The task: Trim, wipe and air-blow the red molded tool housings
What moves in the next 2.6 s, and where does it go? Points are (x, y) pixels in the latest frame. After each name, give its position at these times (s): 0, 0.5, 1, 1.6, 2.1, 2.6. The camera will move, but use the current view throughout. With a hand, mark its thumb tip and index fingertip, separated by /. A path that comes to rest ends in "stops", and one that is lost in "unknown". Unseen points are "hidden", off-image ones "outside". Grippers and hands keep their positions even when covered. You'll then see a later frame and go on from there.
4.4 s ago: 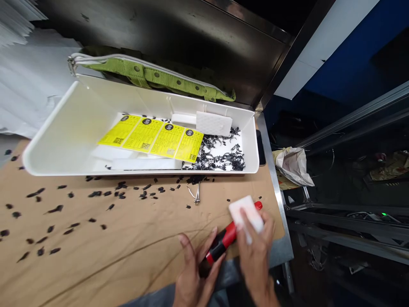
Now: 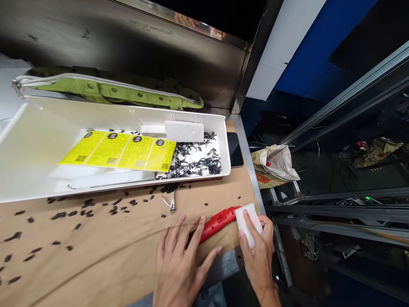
white sponge block: (248, 223) (245, 226) (240, 223) (238, 218) (238, 221) (228, 229)
left hand: (214, 243)/(206, 219) (214, 230)/(216, 219) (210, 225)/(214, 216) (210, 230)/(217, 219) (209, 231)/(216, 215) (207, 230)/(205, 201)
right hand: (243, 233)/(244, 213) (241, 237)/(240, 217) (238, 229)/(231, 212) (236, 224)/(226, 209) (237, 233)/(227, 215) (231, 241)/(218, 224)

